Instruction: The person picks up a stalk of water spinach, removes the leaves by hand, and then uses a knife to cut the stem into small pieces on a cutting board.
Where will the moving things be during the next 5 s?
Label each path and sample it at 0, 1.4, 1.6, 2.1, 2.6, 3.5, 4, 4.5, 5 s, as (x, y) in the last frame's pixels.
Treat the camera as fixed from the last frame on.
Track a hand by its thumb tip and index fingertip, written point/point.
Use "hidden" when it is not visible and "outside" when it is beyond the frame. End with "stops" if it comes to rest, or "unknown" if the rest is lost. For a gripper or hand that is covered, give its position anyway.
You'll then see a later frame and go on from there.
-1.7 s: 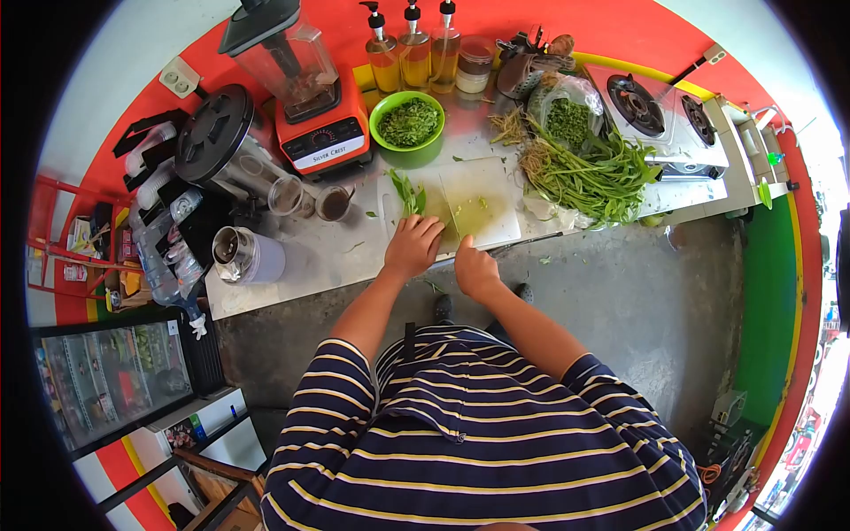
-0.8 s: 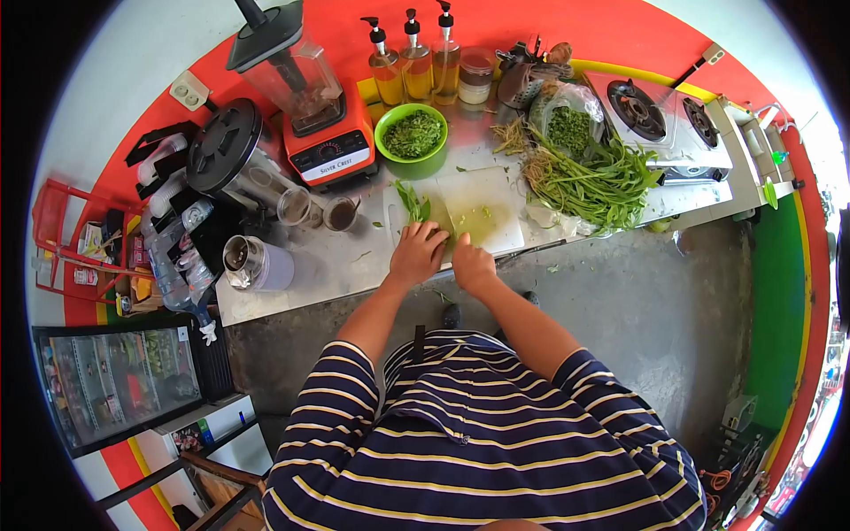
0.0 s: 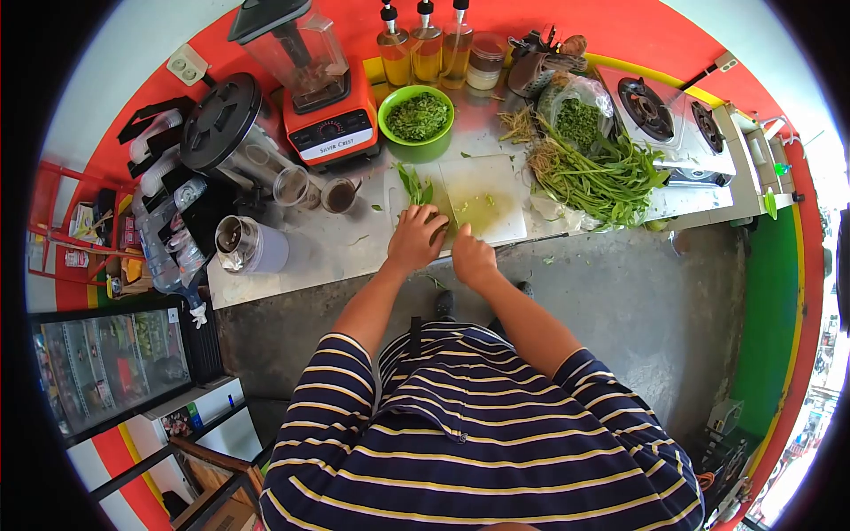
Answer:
kitchen knife: (456, 218) (451, 219) (449, 212) (451, 220) (450, 222) (447, 212) (445, 215) (483, 213) (474, 215)
water spinach stalk: (446, 230) (445, 230) (445, 229) (445, 229) (443, 226) (444, 227) (441, 226) (447, 225) (469, 223)
left hand: (443, 231)/(445, 218) (441, 229)/(444, 218) (442, 230)/(444, 220) (442, 231)/(444, 220) (442, 223)/(442, 212) (441, 225)/(439, 219) (441, 225)/(439, 221) (447, 223)/(446, 220) (469, 221)/(467, 217)
right hand: (462, 248)/(469, 235) (458, 259)/(466, 241) (456, 251)/(464, 232) (461, 260)/(467, 243) (461, 260)/(467, 241) (465, 251)/(467, 232) (462, 254)/(465, 237) (497, 245)/(501, 232) (489, 249)/(493, 235)

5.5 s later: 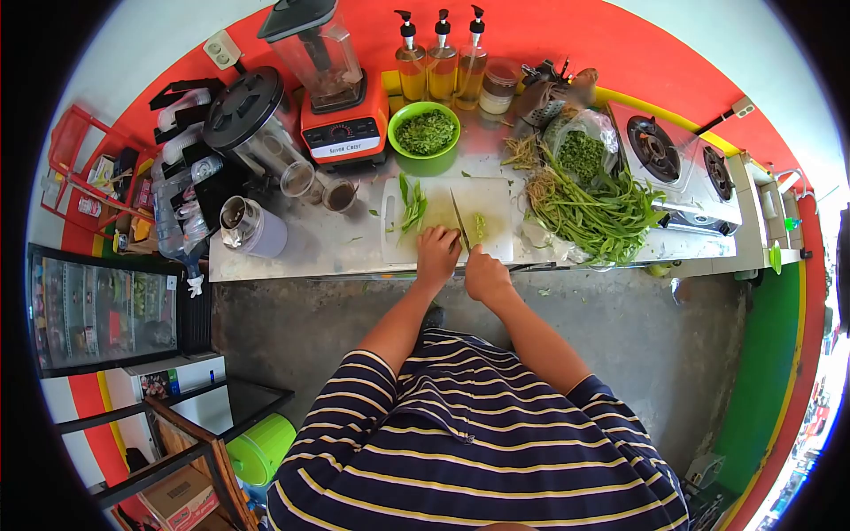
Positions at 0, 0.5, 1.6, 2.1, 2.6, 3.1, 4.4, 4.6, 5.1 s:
water spinach stalk: (458, 238) (419, 221) hidden hidden hidden hidden hidden hidden hidden
left hand: (458, 238)/(458, 231) (424, 224)/(420, 221) (430, 242)/(432, 239) (427, 242)/(431, 235) (424, 249)/(429, 241) (445, 243)/(449, 234) (448, 235)/(450, 231) (449, 232)/(450, 229) (442, 236)/(442, 231)
right hand: (474, 270)/(481, 256) (479, 259)/(485, 248) (478, 275)/(484, 264) (473, 274)/(482, 255) (473, 268)/(483, 255) (484, 255)/(496, 251) (474, 259)/(478, 247) stops

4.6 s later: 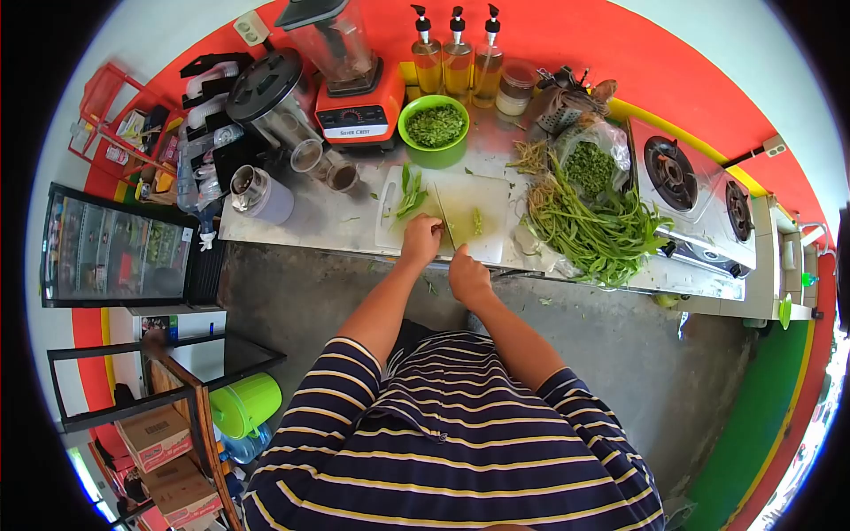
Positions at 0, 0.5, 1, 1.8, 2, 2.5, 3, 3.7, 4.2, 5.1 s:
kitchen knife: (448, 228) (446, 223) (449, 225) (446, 227) (445, 219) (442, 224) (438, 220) stops
water spinach stalk: (441, 227) (439, 231) (440, 232) (435, 234) (433, 234) (433, 234) (431, 235) stops
left hand: (440, 226)/(442, 222) (433, 228)/(433, 224) (430, 232)/(437, 226) (428, 234)/(433, 232) (429, 235)/(431, 231) (431, 235)/(430, 230) (428, 236)/(427, 230) stops
right hand: (458, 264)/(465, 256) (459, 257)/(465, 246) (456, 261)/(464, 252) (450, 266)/(459, 255) (448, 257)/(459, 245) (446, 265)/(455, 249) (440, 259)/(451, 242) stops

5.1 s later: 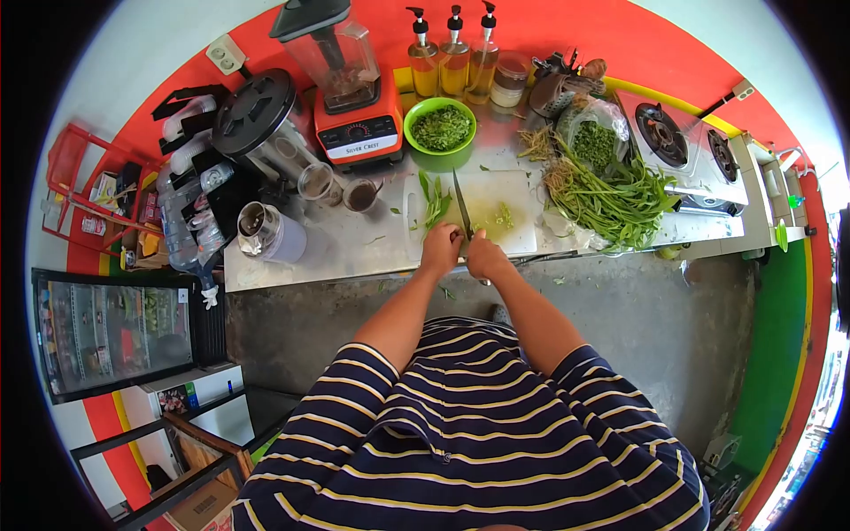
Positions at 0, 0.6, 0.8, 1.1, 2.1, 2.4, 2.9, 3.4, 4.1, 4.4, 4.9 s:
kitchen knife: (466, 218) (484, 239) (505, 233) (497, 245) (489, 234) (482, 228) (482, 227) (479, 231) (475, 223) (470, 223) (472, 230)
water spinach stalk: (461, 235) (413, 226) hidden hidden hidden hidden hidden hidden hidden hidden hidden
water spinach stalk: hidden hidden hidden (453, 227) (474, 239) (474, 238) (471, 239) (471, 239) stops
left hand: (460, 234)/(459, 234) (417, 228)/(414, 218) (417, 224)/(413, 219) (444, 233)/(444, 226) (455, 245)/(462, 244) (456, 241)/(464, 242) (451, 245)/(466, 244) (450, 240)/(465, 242) (458, 242)/(465, 242) stops
right hand: (475, 259)/(483, 238) (508, 276)/(512, 260) (522, 272)/(528, 255) (518, 284)/(523, 266) (511, 269)/(512, 251) (504, 271)/(505, 250) (502, 263)/(505, 245) (497, 275)/(503, 252) (490, 267)/(498, 244) (482, 261)/(490, 243) (483, 270)/(490, 252)

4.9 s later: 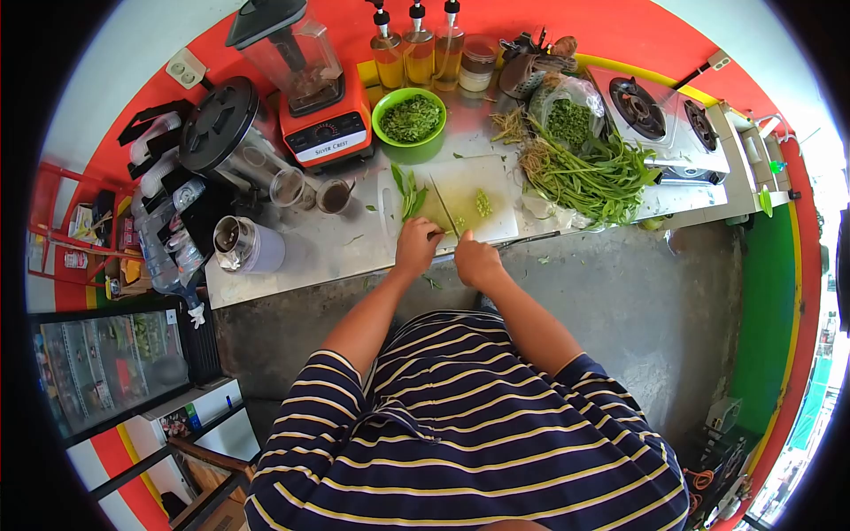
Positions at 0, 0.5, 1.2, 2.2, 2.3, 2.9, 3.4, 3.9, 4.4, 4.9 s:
kitchen knife: (450, 220) (447, 222) (445, 226) (438, 216) (439, 220) (436, 218) (462, 219) (477, 222) stops
water spinach stalk: (444, 232) (443, 233) (438, 233) (436, 232) (436, 232) (433, 231) (411, 224) (403, 205) hidden hidden
left hand: (442, 234)/(440, 230) (442, 231)/(437, 229) (436, 233)/(437, 229) (434, 234)/(433, 229) (434, 232)/(433, 229) (434, 232)/(433, 229) (412, 223)/(414, 218) (404, 206)/(399, 204) (405, 212)/(402, 209) (388, 209)/(387, 205)
right hand: (465, 260)/(471, 241) (461, 265)/(468, 246) (460, 274)/(465, 250) (451, 259)/(458, 236) (452, 267)/(460, 241) (448, 259)/(454, 241) (483, 246)/(485, 239) (501, 252)/(500, 243) stops

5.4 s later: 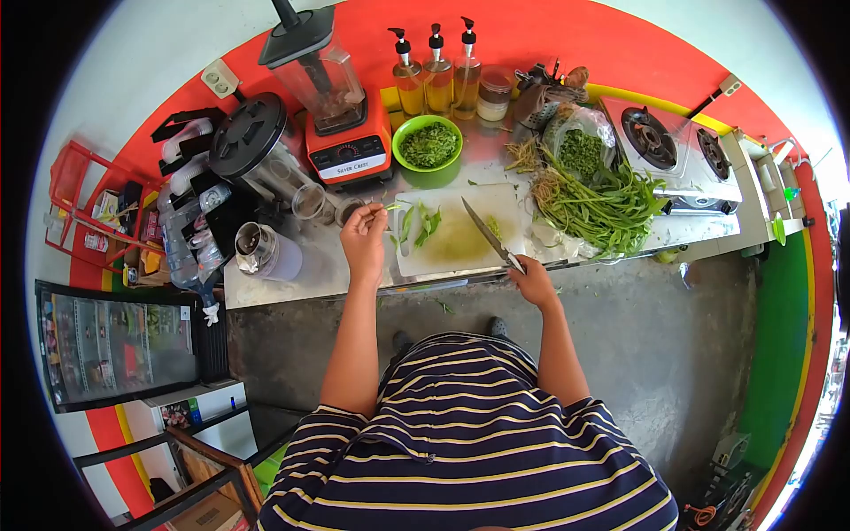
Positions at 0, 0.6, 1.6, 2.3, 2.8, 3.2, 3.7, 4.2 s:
kitchen knife: (494, 240) (507, 237) (473, 240) (468, 236) (466, 240) (463, 231) stops
water spinach stalk: (396, 208) (424, 215) (466, 243) (464, 244) stops
left hand: (383, 207)/(382, 204) (418, 196)/(426, 194) (463, 245)/(466, 241) (454, 245)/(460, 243) (457, 245)/(458, 243) stops
right hand: (510, 267)/(511, 260) (519, 270)/(519, 268) (480, 268)/(491, 267) (478, 271)/(486, 256) (472, 278)/(482, 263) (473, 268)/(480, 255) stops

